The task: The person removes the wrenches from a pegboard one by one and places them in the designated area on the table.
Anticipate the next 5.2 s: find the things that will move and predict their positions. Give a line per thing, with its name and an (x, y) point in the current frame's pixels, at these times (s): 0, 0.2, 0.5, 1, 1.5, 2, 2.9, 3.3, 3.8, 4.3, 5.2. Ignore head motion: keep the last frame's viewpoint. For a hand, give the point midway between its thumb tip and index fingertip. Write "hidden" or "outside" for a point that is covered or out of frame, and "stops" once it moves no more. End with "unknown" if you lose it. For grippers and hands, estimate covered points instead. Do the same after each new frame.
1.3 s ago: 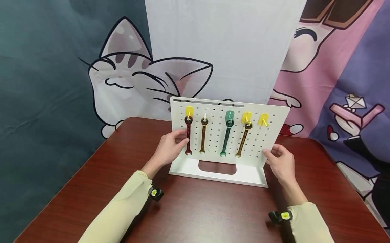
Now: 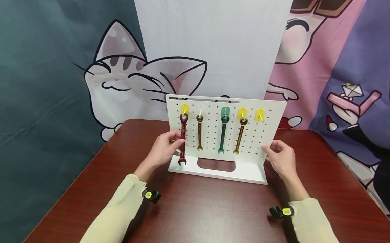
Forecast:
red combination wrench: (183, 139) (182, 141) (182, 142) (181, 141) (179, 140) (174, 143) (162, 154) (158, 155) (154, 158) (149, 160) (143, 162)
left hand: (183, 141) (182, 141) (182, 141) (182, 141) (180, 139) (176, 139) (163, 149) (158, 150) (154, 152) (149, 155) (144, 156)

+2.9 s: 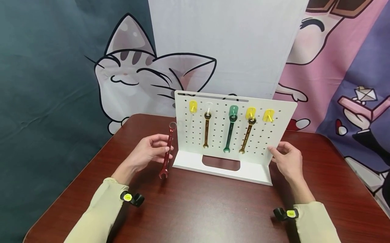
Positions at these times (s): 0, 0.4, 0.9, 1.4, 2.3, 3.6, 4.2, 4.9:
red combination wrench: (168, 150) (164, 151) (160, 153) (155, 156) (149, 156) (141, 159) (135, 160) (128, 160)
left hand: (169, 145) (164, 146) (160, 147) (155, 150) (150, 151) (142, 153) (136, 154) (129, 156)

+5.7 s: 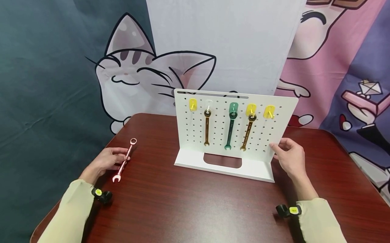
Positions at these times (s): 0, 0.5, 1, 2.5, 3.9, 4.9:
left hand: (125, 156) (122, 155) (121, 156) (119, 157) (131, 145) (151, 141)

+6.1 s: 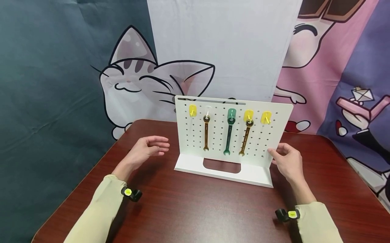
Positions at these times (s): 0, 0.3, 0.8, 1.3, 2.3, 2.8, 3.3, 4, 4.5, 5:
left hand: (163, 144) (165, 142) (168, 141) (173, 141) (184, 139) (188, 138) (190, 137) (196, 135) (200, 133) (203, 132)

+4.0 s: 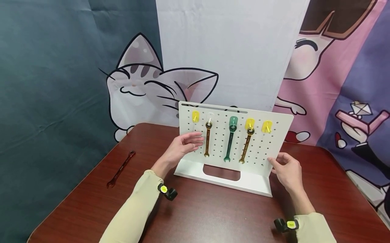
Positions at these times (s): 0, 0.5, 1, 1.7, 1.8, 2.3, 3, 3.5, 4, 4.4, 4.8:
left hand: (198, 140) (201, 138) (205, 137) (210, 138) stops

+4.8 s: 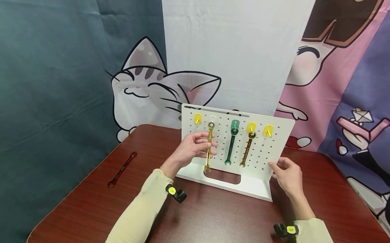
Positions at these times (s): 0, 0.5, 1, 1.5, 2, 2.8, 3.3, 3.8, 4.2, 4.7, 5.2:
gold combination wrench: (209, 147) (208, 147) (204, 150) (199, 153) (191, 158) (185, 161) (182, 163) (178, 164) (173, 166) (170, 167) (166, 166)
left hand: (213, 142) (213, 141) (208, 144) (203, 148) (195, 151) (189, 154) (185, 156) (182, 157) (177, 160) (173, 161) (169, 161)

